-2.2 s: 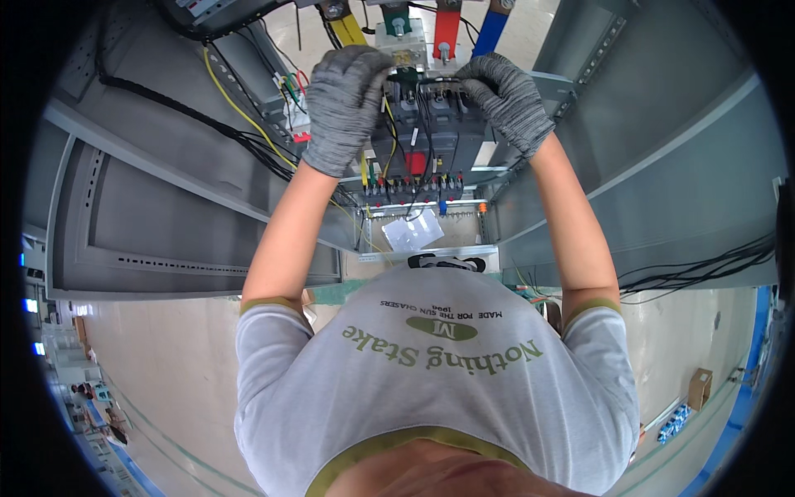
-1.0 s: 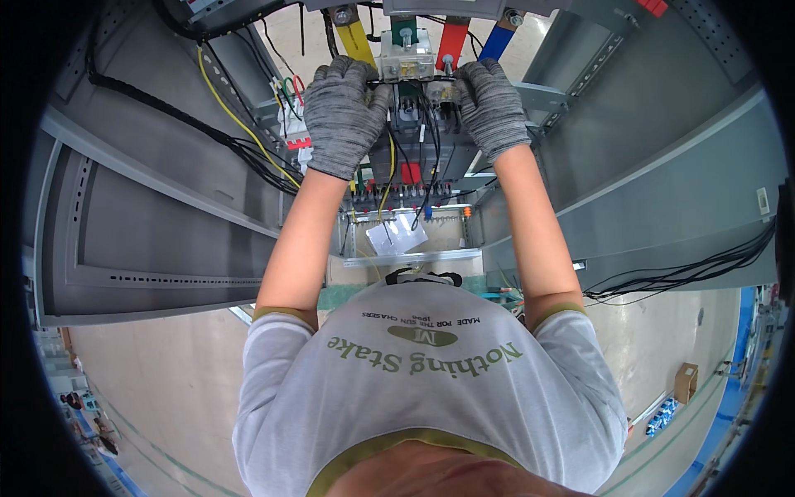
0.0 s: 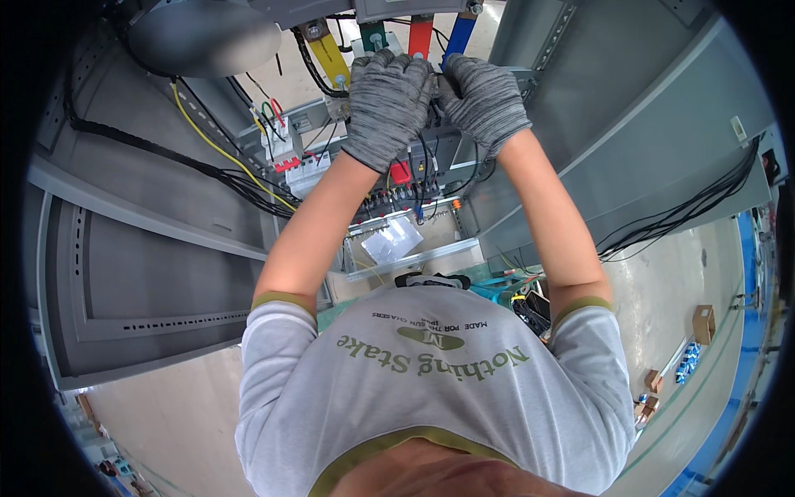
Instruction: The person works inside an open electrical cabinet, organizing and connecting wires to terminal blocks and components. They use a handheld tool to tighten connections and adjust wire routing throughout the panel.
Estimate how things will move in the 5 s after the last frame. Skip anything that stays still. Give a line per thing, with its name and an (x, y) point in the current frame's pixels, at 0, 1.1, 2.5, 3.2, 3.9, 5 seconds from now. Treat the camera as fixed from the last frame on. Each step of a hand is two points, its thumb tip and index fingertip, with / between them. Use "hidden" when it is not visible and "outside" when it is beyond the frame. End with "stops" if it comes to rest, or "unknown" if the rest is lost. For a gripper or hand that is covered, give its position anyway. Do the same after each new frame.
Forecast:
black wire bundle: (436, 77) (387, 85) (380, 85) (365, 83) (380, 86) (375, 82)
left hand: (428, 81)/(423, 63) (358, 97)/(340, 85) (353, 91)/(343, 83) (338, 100)/(333, 85) (367, 95)/(352, 82) (354, 92)/(345, 80)
right hand: (442, 81)/(451, 73) (431, 74)/(434, 70) (396, 85)/(414, 66) (395, 82)/(410, 68) (400, 87)/(415, 71) (405, 78)/(412, 67)

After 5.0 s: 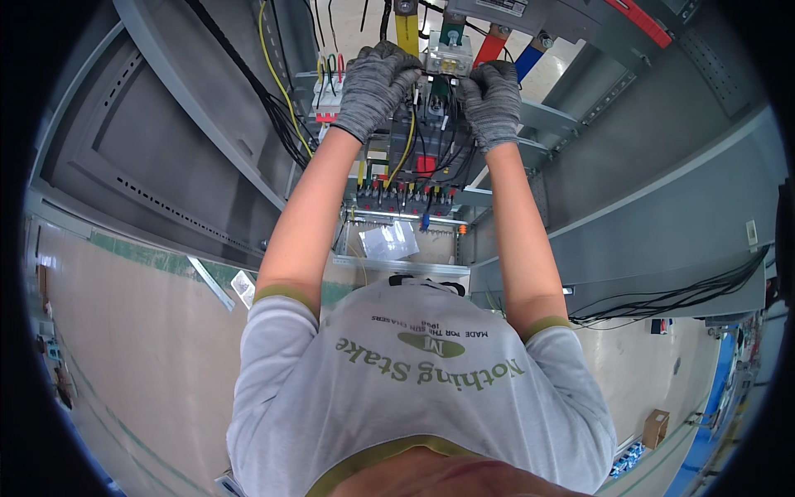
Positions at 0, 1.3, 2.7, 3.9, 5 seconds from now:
left hand: (416, 76)/(412, 63) (380, 67)/(392, 53) (414, 75)/(408, 66) (418, 65)/(412, 57) (397, 70)/(398, 58)
right hand: (465, 82)/(474, 76) (465, 79)/(493, 67) (462, 82)/(488, 70) (460, 75)/(476, 71) (452, 76)/(469, 67)

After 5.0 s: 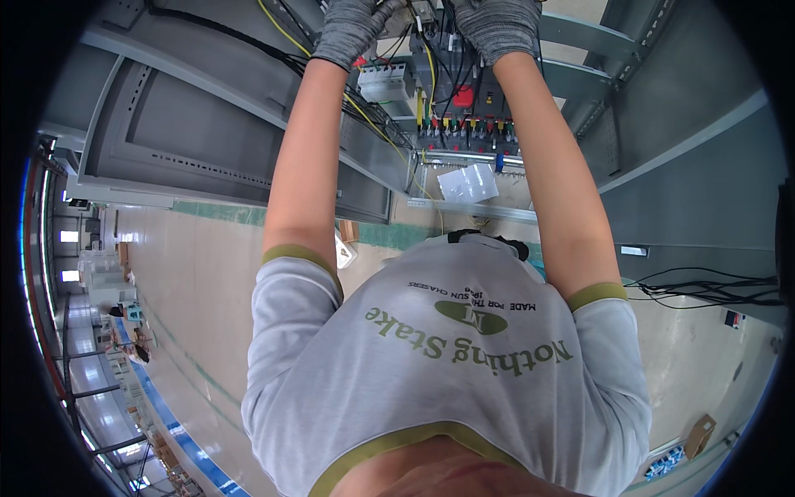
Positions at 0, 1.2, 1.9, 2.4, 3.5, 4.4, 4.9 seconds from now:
black wire bundle: hidden (431, 1) outside (450, 8) stops
left hand: (400, 3)/outside (436, 6)/outside (433, 6)/outside (427, 28)/outside (467, 279)/(474, 278) (407, 276)/(426, 271) (416, 273)/(429, 269)
right hand: outside (487, 7)/outside (510, 15)/outside (550, 175)/(553, 170) (533, 359)/(534, 360) (477, 357)/(481, 362) (490, 355)/(495, 357)

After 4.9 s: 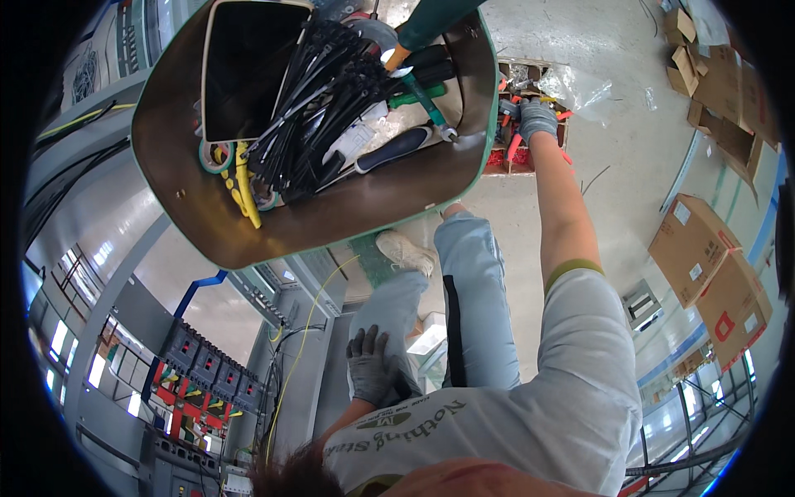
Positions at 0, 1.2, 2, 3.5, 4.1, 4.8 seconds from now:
gray electric screwdriver: (511, 109) outside outside outside stops
left hand: (396, 360)/(386, 337) outside outside outside stops
right hand: (523, 119)/(525, 104) outside unknown

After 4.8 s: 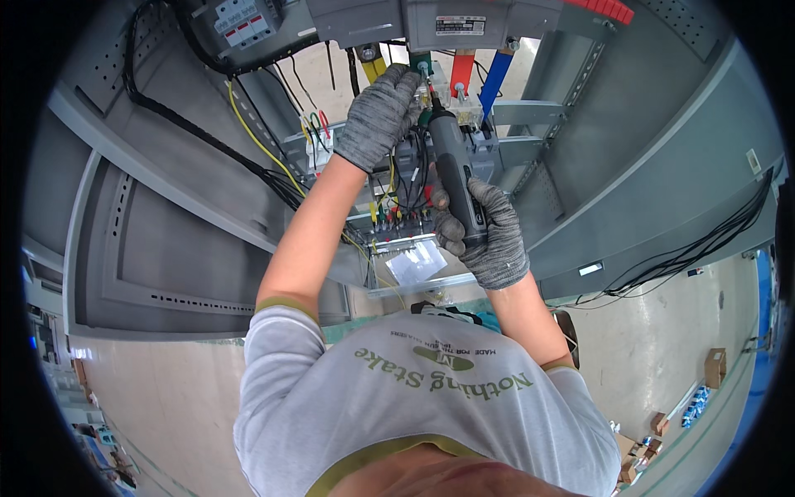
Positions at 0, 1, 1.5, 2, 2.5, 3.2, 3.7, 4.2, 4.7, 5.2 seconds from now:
right hand: (474, 181)/(438, 170) (482, 173)/(443, 175) (471, 178)/(433, 165) (482, 172)/(438, 162) (473, 173)/(433, 162) (481, 166)/(434, 160) (483, 165)/(433, 160) (485, 163)/(434, 159) (488, 165)/(456, 183) (488, 167)/(453, 175)

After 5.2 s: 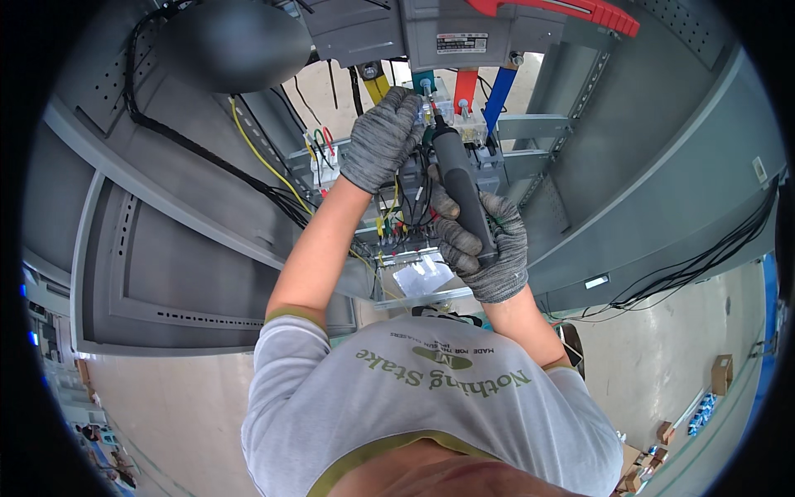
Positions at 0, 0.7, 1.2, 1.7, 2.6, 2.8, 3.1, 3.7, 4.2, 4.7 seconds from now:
gray electric screwdriver: (458, 183) (460, 183) (460, 182) (457, 183) (505, 130) (489, 108) (484, 98) (485, 100) (487, 132) (475, 117)
right hand: (493, 189)/(457, 197) (494, 188)/(452, 186) (492, 183)/(458, 203) (490, 184)/(453, 202) (464, 153)/(484, 134) (449, 120)/(471, 111) (440, 105)/(463, 98) (441, 105)/(465, 96) (443, 134)/(465, 121) (437, 124)/(454, 117)

